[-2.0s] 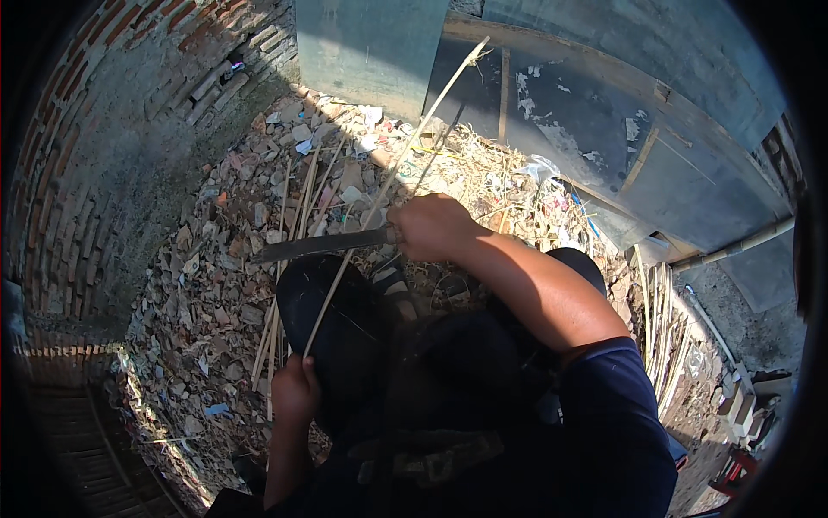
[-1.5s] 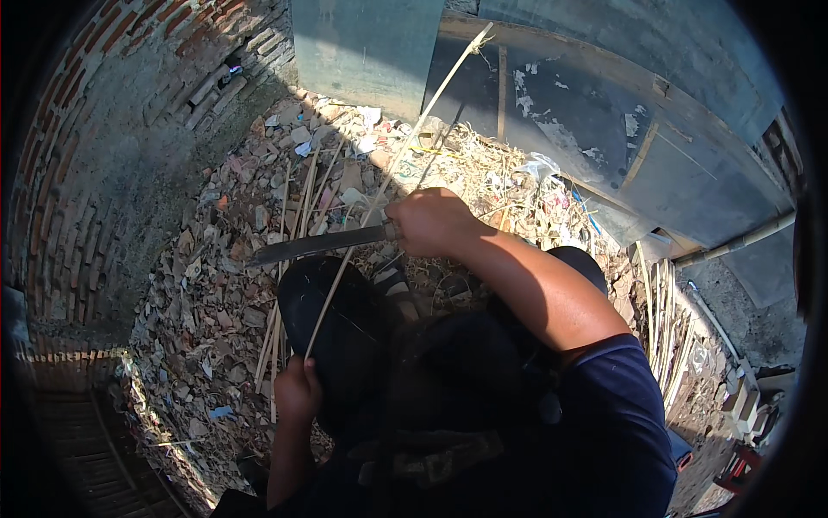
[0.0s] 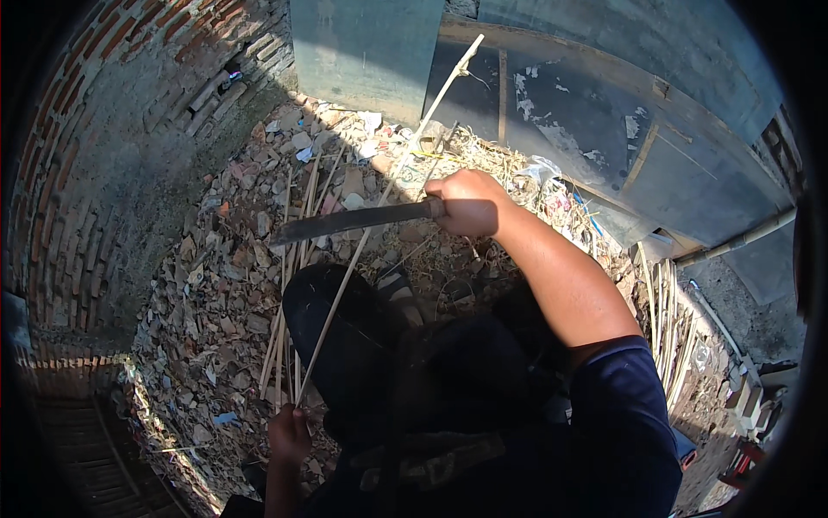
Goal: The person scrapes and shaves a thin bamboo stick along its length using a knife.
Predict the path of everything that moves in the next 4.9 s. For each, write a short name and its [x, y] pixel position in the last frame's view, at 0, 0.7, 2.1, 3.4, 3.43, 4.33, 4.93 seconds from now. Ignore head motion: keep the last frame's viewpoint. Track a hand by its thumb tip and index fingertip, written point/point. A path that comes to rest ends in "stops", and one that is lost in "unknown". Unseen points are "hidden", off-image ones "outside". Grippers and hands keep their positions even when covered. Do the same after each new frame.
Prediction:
long steel knife: [365, 218] [385, 170] [400, 158] [390, 214] [409, 179] [411, 136] [412, 144]
thin bamboo stick: [369, 231] [371, 264] [377, 239] [378, 260] [377, 263] [358, 216] [358, 226]
left hand: [296, 408]/[300, 415] [294, 395]/[282, 381] [316, 374]/[314, 389] [300, 389]/[303, 403] [297, 390]/[301, 403] [303, 388]/[310, 402] [298, 395]/[304, 409]
right hand: [445, 212]/[440, 199] [459, 195]/[451, 174] [476, 187]/[471, 168] [481, 184]/[467, 167] [486, 177]/[473, 161] [489, 149]/[484, 133] [488, 155]/[487, 142]

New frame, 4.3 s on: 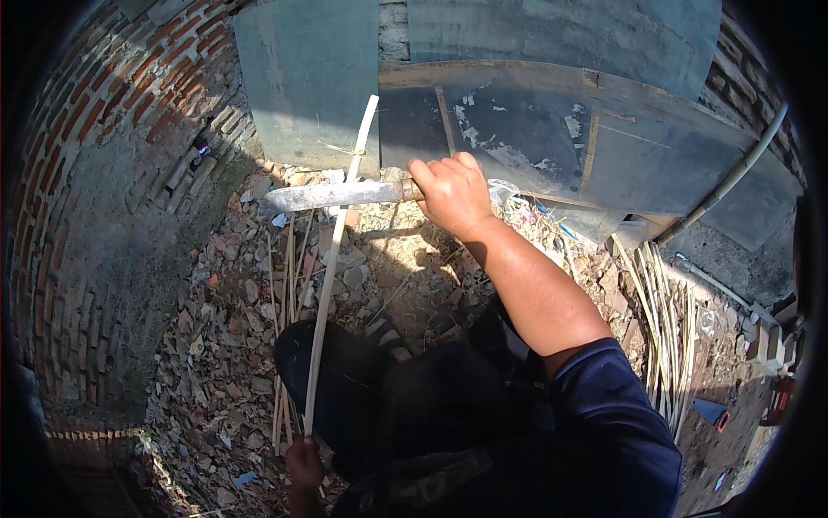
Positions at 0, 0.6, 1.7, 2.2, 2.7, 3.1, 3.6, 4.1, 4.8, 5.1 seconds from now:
long steel knife: [354, 193] [361, 199] [386, 190] [347, 282] [362, 189] [390, 193] [352, 269] [365, 179] [391, 147] [358, 251]
thin bamboo stick: [330, 272] [332, 281] [343, 300] [331, 289] [330, 289] [350, 304] [336, 293] [326, 282] [344, 284] [339, 288]
left hand: [307, 436]/[317, 449] [304, 443]/[313, 456] [297, 442]/[300, 457] [292, 440]/[300, 453] [287, 445]/[295, 460] [292, 443]/[294, 455] [284, 444]/[290, 460] [280, 441]/[285, 457] [279, 437]/[286, 455] [273, 440]/[280, 457]
right hand: [428, 188]/[419, 175] [432, 192]/[429, 180] [450, 197]/[445, 188] [414, 234]/[401, 226] [419, 227]/[407, 207] [450, 206]/[444, 195] [418, 225]/[413, 216] [416, 214]/[416, 202] [430, 202]/[423, 187] [424, 212]/[413, 205]

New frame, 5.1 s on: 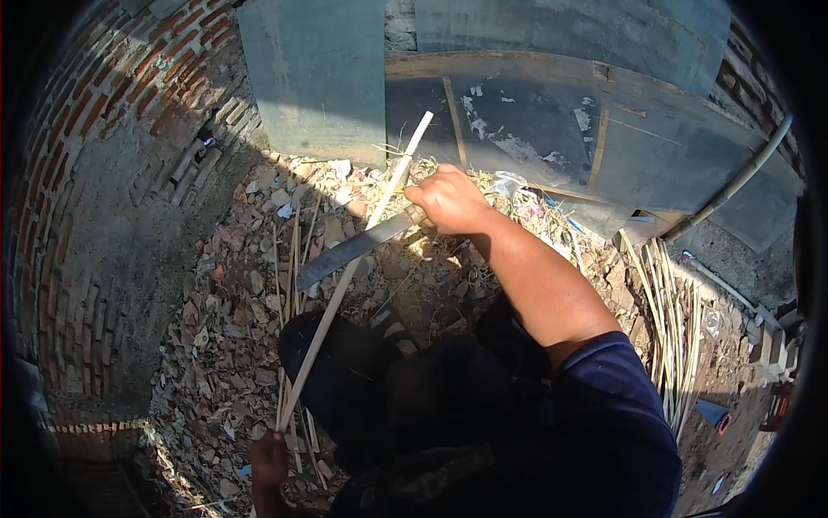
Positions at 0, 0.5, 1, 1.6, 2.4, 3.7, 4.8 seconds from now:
long steel knife: [365, 242] [385, 139] [510, 133] [396, 105] [365, 204] [389, 155] [349, 264]
thin bamboo stick: [345, 280] [308, 282] [286, 279] [309, 258] [324, 285] [331, 289] [336, 293]
left hand: [276, 432]/[282, 449] [263, 436]/[266, 453] [259, 465]/[265, 483] [282, 433]/[292, 452] [291, 439]/[291, 444] [298, 428]/[285, 424] [299, 409]/[299, 420]
right hand: [432, 204]/[420, 197] [442, 181]/[433, 156] [501, 171]/[511, 172] [442, 170]/[447, 146] [441, 197]/[422, 179] [447, 190]/[444, 168] [424, 230]/[409, 223]

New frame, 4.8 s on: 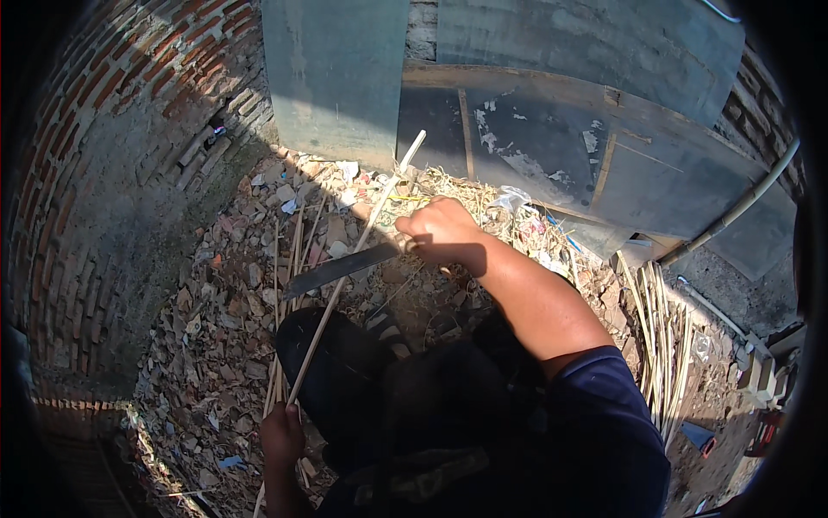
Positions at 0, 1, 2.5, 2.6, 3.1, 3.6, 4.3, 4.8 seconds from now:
long steel knife: [353, 263] [493, 131] [382, 168] [383, 158] [388, 193] [350, 258] [354, 221] [488, 139]
thin bamboo stick: [336, 291] [300, 304] [338, 290] [340, 283] [347, 299] [340, 281] [338, 284] [293, 280]
left hand: [291, 404]/[290, 415] [274, 438]/[277, 444] [296, 415]/[297, 429] [296, 415]/[299, 429] [297, 424]/[294, 439] [297, 415]/[302, 431] [299, 421]/[303, 436] [282, 435]/[287, 454]
right hand: [430, 236]/[416, 228] [499, 179]/[504, 170] [433, 208]/[429, 188] [432, 213]/[428, 191] [450, 204]/[442, 185] [419, 245]/[410, 232] [424, 235]/[419, 220] [493, 186]/[501, 182]

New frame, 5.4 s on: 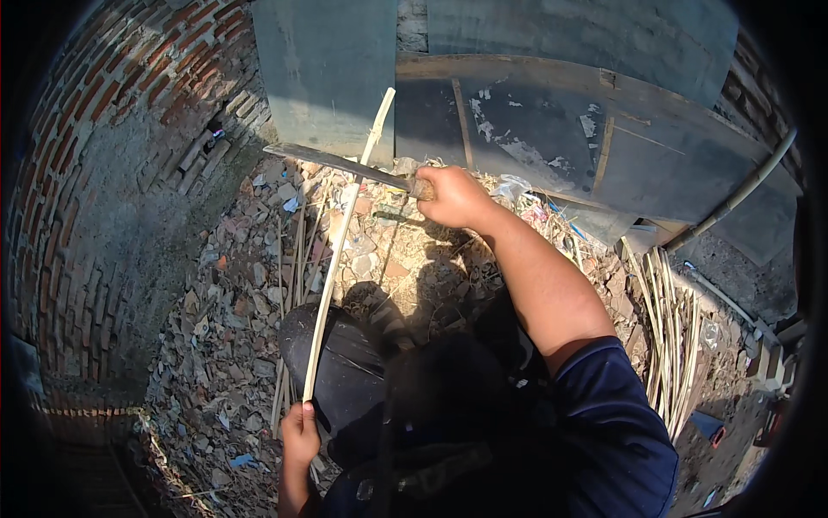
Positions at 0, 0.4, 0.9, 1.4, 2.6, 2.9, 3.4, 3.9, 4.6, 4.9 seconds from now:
long steel knife: [356, 168] [338, 224] [346, 227] [361, 208] [364, 200] [342, 273] [341, 255] [357, 237] [353, 216] [354, 216]
thin bamboo stick: [334, 263] [336, 272] [348, 281] [349, 285] [346, 297] [341, 289] [349, 289] [354, 283] stops
right hand: [425, 204]/[417, 175] [409, 239]/[395, 224] [415, 234]/[407, 230] [422, 225]/[411, 211] [431, 217]/[431, 197] [411, 255]/[402, 242] [407, 243]/[405, 234] [425, 230]/[420, 216] [421, 230]/[410, 214] [425, 224]/[413, 206]

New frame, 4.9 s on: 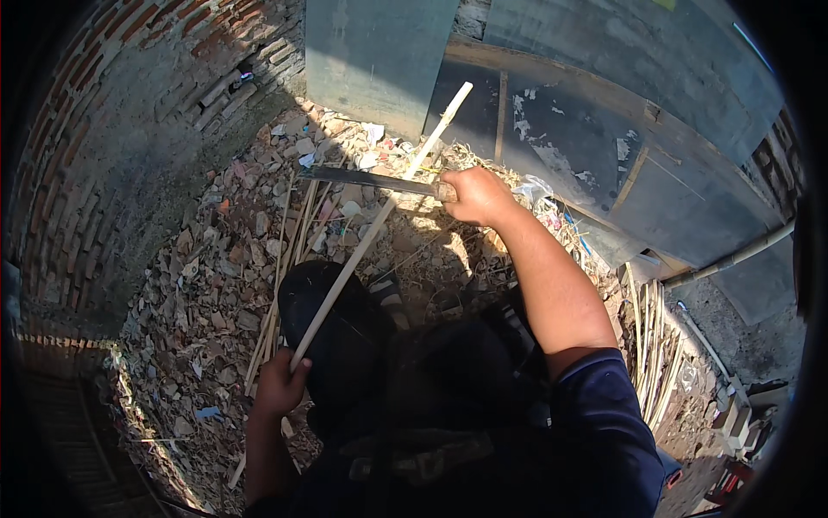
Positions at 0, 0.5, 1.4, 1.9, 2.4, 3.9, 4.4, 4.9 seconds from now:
long steel knife: [383, 181] [362, 215] [384, 186] [355, 209] [349, 231] [394, 156] [398, 160] [387, 176]
thin bamboo stick: [364, 245] [356, 236] [357, 261] [357, 255] [358, 252] [352, 228] [355, 239] [357, 248]
left hand: [308, 358]/[300, 367] [302, 348]/[299, 362] [304, 349]/[295, 358] [302, 348]/[295, 360] [301, 349]/[296, 361] [295, 344]/[293, 358] [296, 344]/[291, 359] [291, 346]/[284, 359]
right hand: [454, 204]/[444, 185] [441, 220]/[430, 206] [435, 219]/[434, 205] [422, 234]/[418, 219] [422, 232]/[418, 218] [442, 205]/[444, 181] [448, 201]/[443, 189] [456, 205]/[448, 188]

